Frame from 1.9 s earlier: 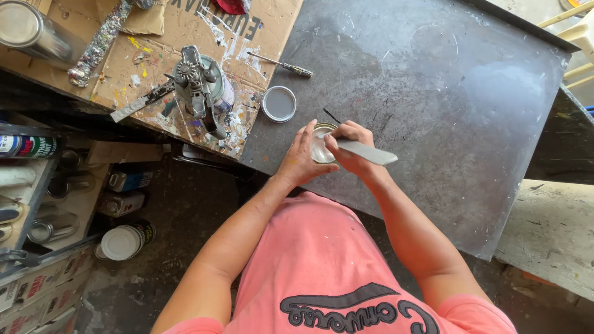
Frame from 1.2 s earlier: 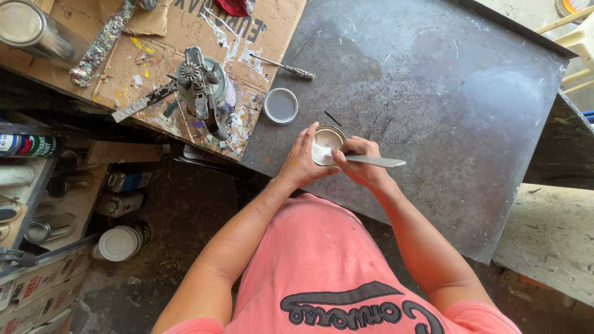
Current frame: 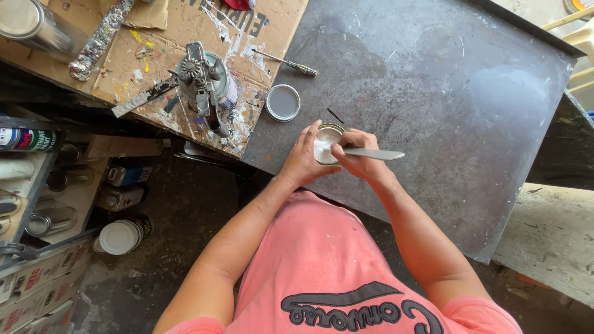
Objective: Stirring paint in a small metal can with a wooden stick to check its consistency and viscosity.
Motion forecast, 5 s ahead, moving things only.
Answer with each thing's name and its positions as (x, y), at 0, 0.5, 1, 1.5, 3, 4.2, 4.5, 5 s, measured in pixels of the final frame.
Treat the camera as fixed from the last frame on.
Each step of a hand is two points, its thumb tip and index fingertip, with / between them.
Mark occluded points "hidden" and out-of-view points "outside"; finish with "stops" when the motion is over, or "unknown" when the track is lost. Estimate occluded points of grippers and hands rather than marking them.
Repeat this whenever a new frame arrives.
flat grey stirring stick: (366, 153) (369, 170) (356, 138) (370, 144) (371, 119) (352, 136) (356, 152) (365, 174)
right hand: (335, 146)/(341, 151) (336, 155)/(339, 159) (331, 133)/(343, 142) (342, 135)/(349, 153) (340, 118)/(349, 138) (325, 134)/(331, 140) (327, 144)/(334, 151) (333, 162)/(338, 162)

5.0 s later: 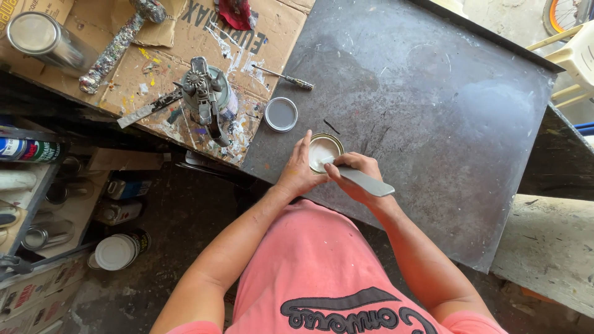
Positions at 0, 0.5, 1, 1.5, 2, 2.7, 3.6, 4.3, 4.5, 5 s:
flat grey stirring stick: (359, 178) (339, 155) (351, 159) (351, 166) (342, 146) (359, 179) (347, 167) (337, 149) (343, 150) (352, 171)
right hand: (329, 166)/(333, 167) (313, 147)/(320, 148) (324, 151)/(331, 155) (323, 155)/(328, 155) (317, 144)/(326, 148) (328, 163)/(332, 165) (321, 159)/(329, 162) (312, 144)/(318, 148) (314, 145)/(322, 148) (325, 161)/(329, 163)

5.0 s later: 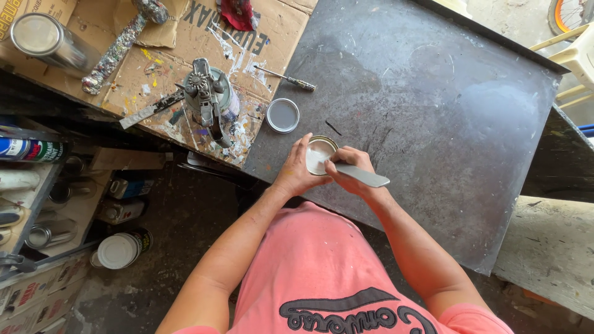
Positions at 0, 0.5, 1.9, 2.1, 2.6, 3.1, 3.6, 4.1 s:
flat grey stirring stick: (355, 173) (349, 169) (359, 167) (345, 152) (350, 166) (365, 168) (347, 155) (359, 176)
right hand: (328, 163)/(332, 165) (320, 157)/(324, 158) (326, 153)/(330, 157) (317, 144)/(323, 148) (323, 158)/(332, 164) (331, 157)/(334, 162) (318, 149)/(325, 153) (331, 165)/(333, 170)

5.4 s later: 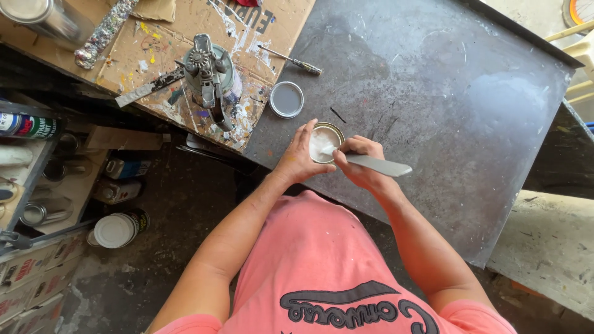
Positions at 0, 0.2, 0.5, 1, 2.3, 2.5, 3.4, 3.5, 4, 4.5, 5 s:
flat grey stirring stick: (368, 162) (360, 164) (342, 149) (370, 130) (352, 152) (355, 161) (335, 148) (338, 151) (355, 167) (339, 143) (360, 146)
right hand: (337, 151)/(340, 156) (328, 148)/(330, 150) (319, 137)/(328, 141) (338, 121)/(343, 144) (324, 143)/(328, 148) (328, 149)/(332, 153) (317, 141)/(326, 146) (320, 144)/(328, 149) (331, 155)/(337, 160) (322, 138)/(330, 141) (333, 139)/(338, 150)

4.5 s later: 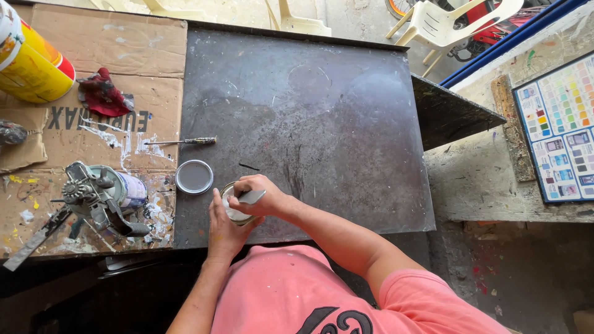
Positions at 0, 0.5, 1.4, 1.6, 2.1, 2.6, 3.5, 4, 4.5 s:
flat grey stirring stick: (249, 197) (272, 189) (259, 180) (270, 182) (284, 202) (263, 202) (253, 197) (268, 213) (260, 205)
left hand: (263, 220)/(214, 190) (262, 216)/(215, 188) (257, 220)/(214, 188) (258, 218)/(215, 187) (257, 220)/(214, 187) stops
right hand: (232, 200)/(241, 199) (246, 195)/(255, 201) (233, 192)/(241, 195) (245, 193)/(255, 198) (246, 200)/(250, 205) (233, 203)/(239, 205) (224, 200)/(232, 200) (237, 214)/(244, 214) (227, 205)/(234, 205)

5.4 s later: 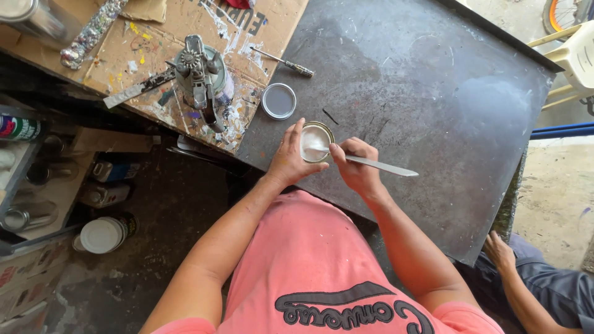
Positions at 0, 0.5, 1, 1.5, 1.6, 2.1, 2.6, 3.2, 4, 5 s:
flat grey stirring stick: (367, 162) (343, 143) (350, 161) (343, 142) (341, 139) (350, 156) (364, 164) (343, 133) (363, 162) (353, 154)
left hand: (328, 170)/(302, 119) (326, 168)/(302, 119) (324, 167)/(303, 119) (326, 168)/(301, 119) (326, 168)/(302, 119) (325, 167)/(302, 119) (318, 172)/(306, 117) (312, 165)/(304, 112) (319, 166)/(293, 117) (324, 164)/(293, 118)
right hand: (333, 143)/(337, 158) (312, 133)/(316, 139) (321, 152)/(325, 156) (314, 130)/(317, 135) (311, 130)/(316, 136) (319, 149)/(324, 153) (325, 155)/(327, 158) (312, 126)/(322, 134) (320, 152)/(325, 143) (317, 145)/(323, 160)

